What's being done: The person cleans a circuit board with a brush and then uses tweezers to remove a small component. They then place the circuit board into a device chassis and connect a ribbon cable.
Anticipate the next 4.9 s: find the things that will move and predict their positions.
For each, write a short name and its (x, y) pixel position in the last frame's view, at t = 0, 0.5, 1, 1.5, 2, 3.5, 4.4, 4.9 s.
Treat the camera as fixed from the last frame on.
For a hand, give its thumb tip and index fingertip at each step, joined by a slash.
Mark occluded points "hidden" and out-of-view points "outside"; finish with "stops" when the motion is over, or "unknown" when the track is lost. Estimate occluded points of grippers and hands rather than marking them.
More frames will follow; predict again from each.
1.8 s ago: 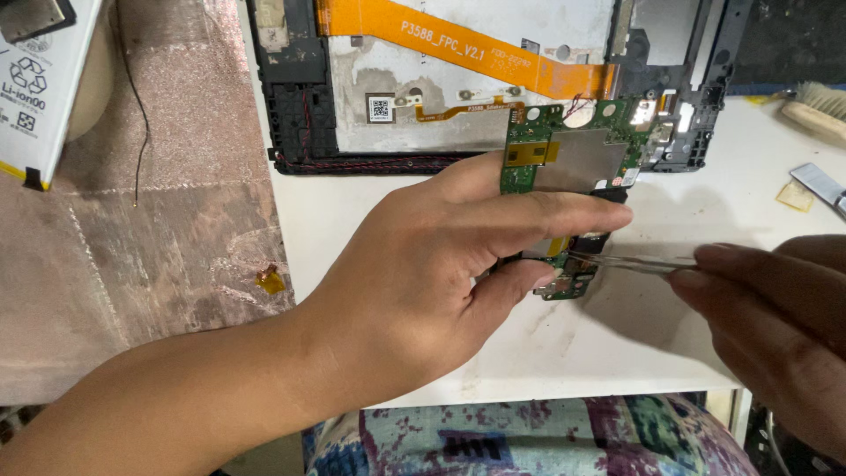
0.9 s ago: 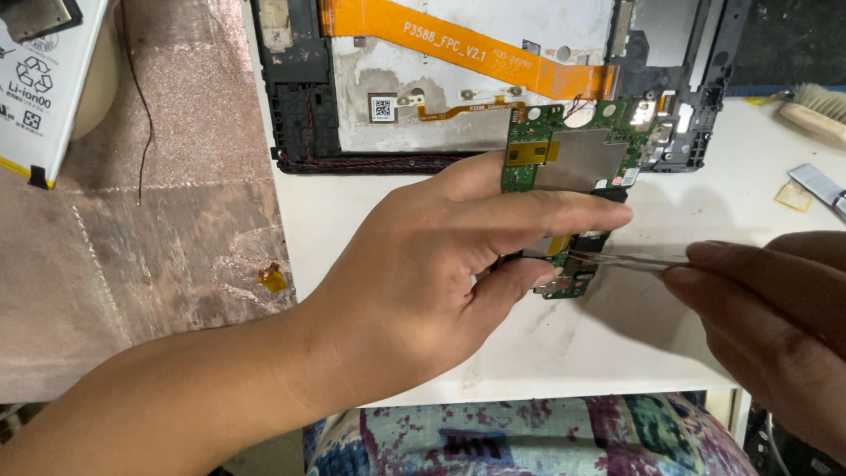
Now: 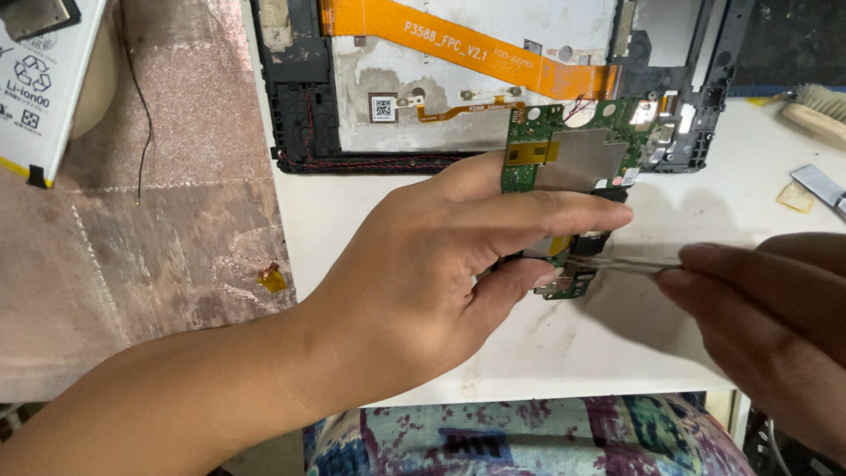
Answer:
right hand: (688, 310)/(677, 277) (694, 308)/(683, 274) (698, 317)/(695, 278) (698, 309)/(695, 274) (694, 325)/(691, 279) (706, 329)/(695, 273) (707, 314)/(706, 277) (700, 303)/(702, 271)

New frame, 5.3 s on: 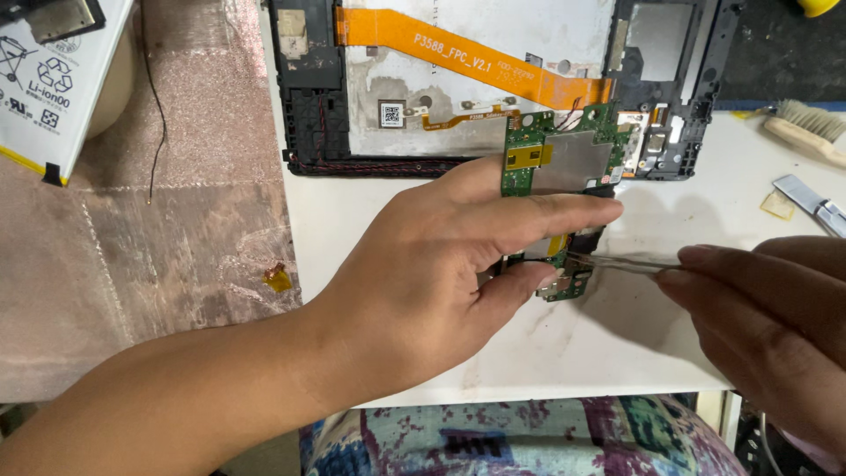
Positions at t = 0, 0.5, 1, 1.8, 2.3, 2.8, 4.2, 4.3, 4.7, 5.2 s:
green circuit board: (562, 192) (558, 194) (562, 194) (581, 207) (567, 199) (564, 214) stops
curved metal tweezers: (644, 266) (642, 269) (653, 273) outside outside outside stops
wooden toothbrush: (816, 141) (816, 141) (816, 141) (816, 141) (816, 141) outside (819, 208) (793, 219) (700, 240) (690, 253)
left hand: (551, 283)/(617, 210) (554, 282)/(620, 205) (551, 284)/(616, 211) (569, 282)/(641, 212) (556, 277)/(631, 206) (555, 295)/(628, 218) (545, 288)/(651, 187) (545, 295)/(644, 198) (546, 296)/(640, 189) (539, 294)/(626, 190)
right hand: (717, 318)/(689, 271) (716, 327)/(693, 272) (704, 327)/(696, 291) outside outside (838, 201)/(832, 185) (833, 221)/(835, 211) (812, 254)/(817, 241) (725, 261)/(685, 247) (711, 268)/(680, 254)

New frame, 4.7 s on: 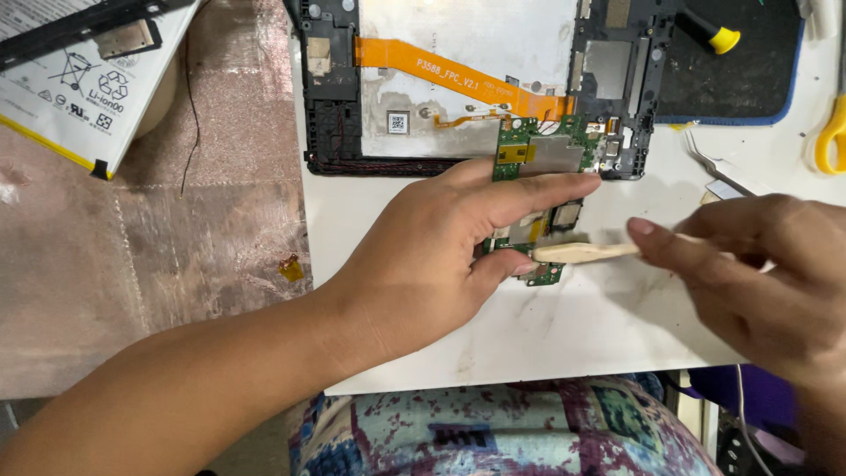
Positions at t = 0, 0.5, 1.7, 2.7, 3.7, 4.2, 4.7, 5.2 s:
wooden toothbrush: (661, 247) (654, 260) (659, 265) (646, 242) (621, 283) (621, 311) (646, 266) (670, 241)
left hand: (525, 274)/(594, 176) (520, 275)/(584, 179) (526, 217)/(583, 170) (533, 210)/(599, 155) (530, 215)/(585, 165) (532, 218)/(587, 168) (529, 215)/(592, 163) (529, 206)/(589, 161)
right hand: (671, 244)/(637, 231) (661, 251)/(635, 240) (656, 295)/(643, 278) (665, 264)/(639, 246) (617, 298)/(583, 266) (603, 335)/(578, 304) (637, 275)/(644, 257) (662, 284)/(651, 263)

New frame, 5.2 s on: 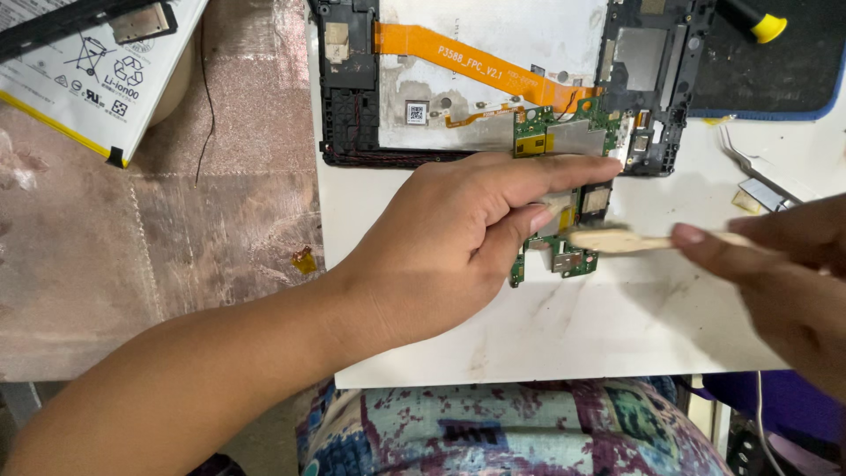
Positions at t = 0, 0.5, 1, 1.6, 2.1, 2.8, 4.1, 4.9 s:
green circuit board: (562, 193) (563, 195) (563, 195) (566, 196) (571, 202) (591, 198) (584, 216) (583, 226)
wooden toothbrush: (694, 241) (720, 225) (732, 235) (763, 241) (735, 254) (691, 258) (767, 135) (826, 60)
left hand: (554, 205)/(622, 159) (547, 214)/(611, 164) (556, 214)/(623, 163) (552, 214)/(618, 164) (558, 220)/(626, 174) (571, 217)/(651, 153) (554, 236)/(547, 190) (550, 247)/(544, 204)
right hand: (687, 287)/(675, 265) (706, 280)/(683, 236) (712, 276)/(722, 239) (745, 246)/(758, 262) (722, 267)/(725, 249) (700, 293)/(676, 272) (775, 118)/(753, 142) (783, 66)/(803, 39)

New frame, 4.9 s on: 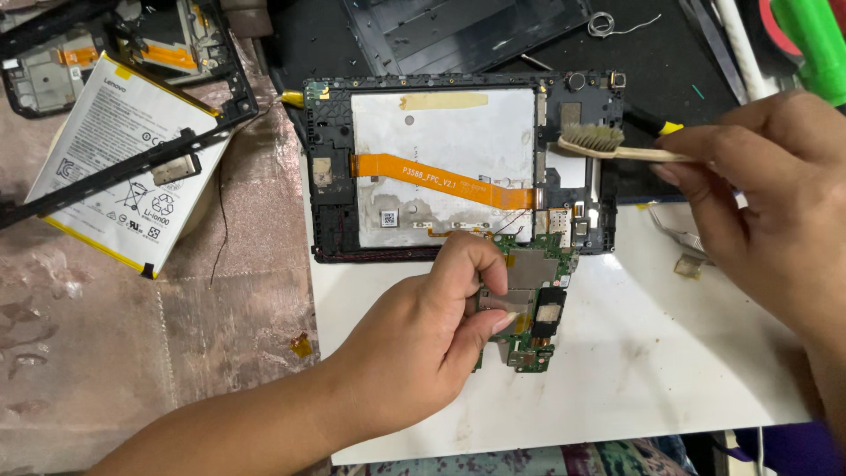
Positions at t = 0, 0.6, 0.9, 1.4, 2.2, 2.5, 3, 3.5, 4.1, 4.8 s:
green circuit board: (524, 299) (521, 298) (532, 300) (539, 338) (550, 347) (561, 349) (557, 338) (567, 362) (566, 339) (568, 343)
wooden toothbrush: (687, 157) (666, 164) (661, 166) (639, 147) (644, 164) (654, 160) (678, 165) stops
left hand: (500, 317)/(488, 283) (494, 315)/(483, 278) (507, 320)/(497, 287) (530, 391)/(542, 376) (539, 400)/(576, 386) (521, 387)/(574, 400) (534, 364)/(531, 282) (539, 385)/(553, 367) (514, 366)/(537, 376) (510, 363)/(525, 382)
right hand: (669, 157)/(674, 140) (655, 172)/(657, 150) (641, 178)/(648, 150) (624, 171)/(633, 146) (616, 182)/(630, 148) (622, 196)/(634, 152) (626, 384)/(595, 342) (582, 389)/(574, 352) (586, 411)/(579, 377) (580, 413)/(590, 388)

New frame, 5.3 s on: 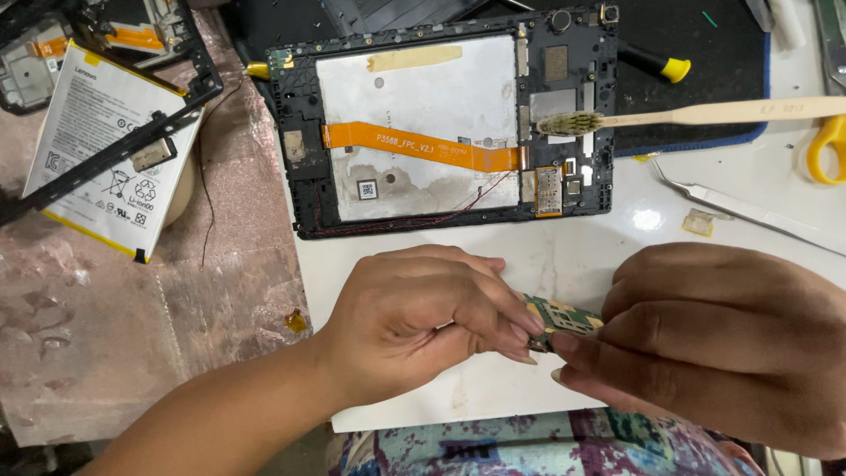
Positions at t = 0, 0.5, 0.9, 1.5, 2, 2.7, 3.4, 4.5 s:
green circuit board: (553, 319) (530, 332) (551, 317) (533, 311) (514, 307) (483, 309) (482, 301) (485, 302)
silver and black utility knife: hidden hidden hidden (789, 261) (783, 271) (559, 243) hidden hidden
left hand: (490, 329)/(508, 346) (496, 307)/(513, 249) (523, 383)/(538, 252) (546, 380)/(577, 320) (535, 428)/(561, 323) (504, 355)/(498, 283) (501, 347)/(494, 303) (503, 351)/(501, 308)
right hand: (567, 379)/(572, 348) (583, 356)/(550, 289) (595, 324)/(590, 260) (749, 254)/(758, 232) (756, 273)/(757, 248) (577, 239)/(565, 223) (564, 271)/(543, 250) (554, 276)/(541, 258)

